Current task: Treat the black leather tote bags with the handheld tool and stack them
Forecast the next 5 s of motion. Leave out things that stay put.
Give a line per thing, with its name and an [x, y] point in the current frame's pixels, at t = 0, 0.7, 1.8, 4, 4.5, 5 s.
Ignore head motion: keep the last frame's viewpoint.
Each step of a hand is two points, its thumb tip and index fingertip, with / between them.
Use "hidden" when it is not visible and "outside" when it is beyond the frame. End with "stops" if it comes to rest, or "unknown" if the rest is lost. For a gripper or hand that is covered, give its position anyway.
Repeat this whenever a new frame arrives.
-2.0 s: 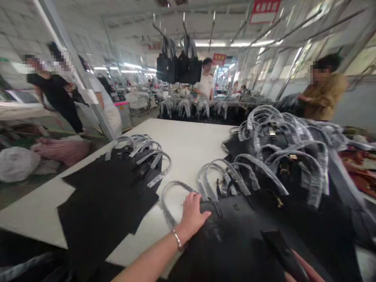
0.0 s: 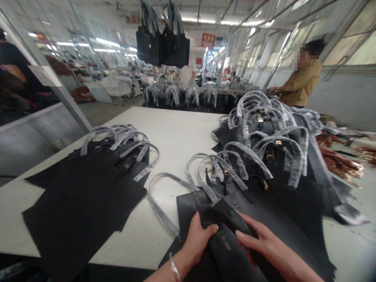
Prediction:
black handheld nozzle tool with hose: [238, 225] [242, 219] [249, 220] hidden outside outside
black leather tote bag with wrapped handles: [224, 251] [223, 247] [226, 242] hidden [261, 242] [240, 229]
left hand: [218, 227]/[213, 210] [209, 221]/[210, 202] [224, 201]/[227, 204] unknown
right hand: [233, 229]/[229, 211] [240, 228]/[237, 210] [250, 224]/[247, 210] unknown

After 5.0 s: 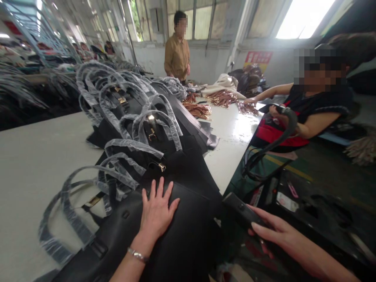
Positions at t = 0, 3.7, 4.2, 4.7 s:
black handheld nozzle tool with hose: [246, 215] hidden hidden [180, 213]
black leather tote bag with wrapped handles: [159, 239] hidden hidden [164, 255]

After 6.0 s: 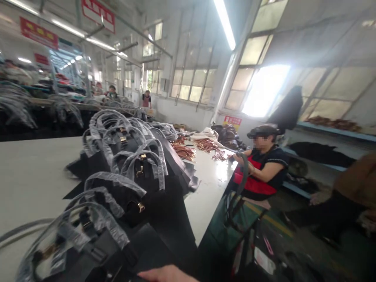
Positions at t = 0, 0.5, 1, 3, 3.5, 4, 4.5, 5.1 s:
black handheld nozzle tool with hose: hidden hidden outside [217, 279] [197, 273] [164, 268] [165, 245] [177, 241]

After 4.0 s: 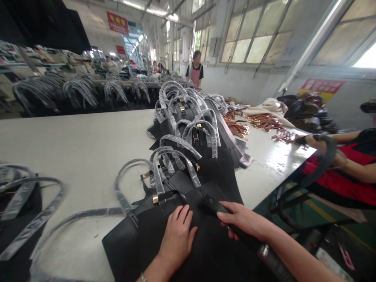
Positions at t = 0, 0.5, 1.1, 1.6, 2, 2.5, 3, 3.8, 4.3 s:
black handheld nozzle tool with hose: [223, 215] [223, 200] [233, 202] [229, 193] [208, 218] [205, 219] [192, 194] [175, 214] [167, 235]
left hand: [191, 226]/[193, 212] [191, 228]/[197, 214] [191, 230]/[198, 217] [191, 230]/[198, 216] [183, 236]/[184, 222] unknown
right hand: [218, 215]/[216, 216] [218, 199]/[217, 200] [227, 195]/[229, 200] [224, 193]/[222, 186] [207, 225]/[201, 215] [204, 235]/[201, 224] [187, 204]/[188, 188] [171, 228]/[173, 209] [163, 248]/[162, 229]

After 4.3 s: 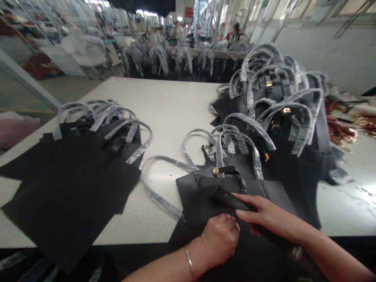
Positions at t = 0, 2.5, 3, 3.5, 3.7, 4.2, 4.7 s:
black handheld nozzle tool with hose: [235, 204] hidden hidden [283, 200] [297, 203] outside [373, 250]
black leather tote bag with wrapped handles: [244, 231] hidden hidden hidden [236, 204] [221, 194] [234, 197]

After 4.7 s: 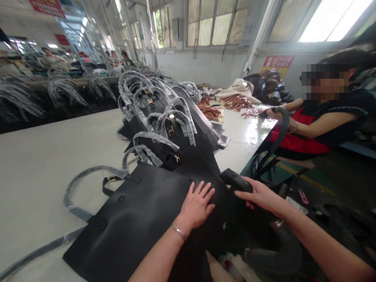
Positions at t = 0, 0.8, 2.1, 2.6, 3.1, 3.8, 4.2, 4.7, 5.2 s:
black handheld nozzle tool with hose: [239, 183] [240, 203] [250, 200] [245, 204] [242, 204] [230, 188] [222, 191] [201, 190] [190, 180]
black leather tote bag with wrapped handles: [147, 227] [137, 230] [139, 231] [142, 213] [138, 215] [133, 227] [143, 226] [144, 238] [147, 241]
left hand: [214, 205]/[215, 190] [203, 184]/[202, 174] [212, 189]/[212, 191] [215, 195]/[213, 198] [212, 193]/[210, 198] [201, 200]/[201, 193] [204, 206]/[203, 195] [184, 211]/[176, 193] [193, 238]/[185, 205]
right hand: [234, 193]/[233, 182] [236, 212]/[231, 199] [246, 211]/[245, 196] [245, 218]/[239, 197] [244, 221]/[236, 197] [228, 200]/[226, 187] [222, 205]/[221, 189] [198, 201]/[195, 187] [183, 185]/[186, 181]

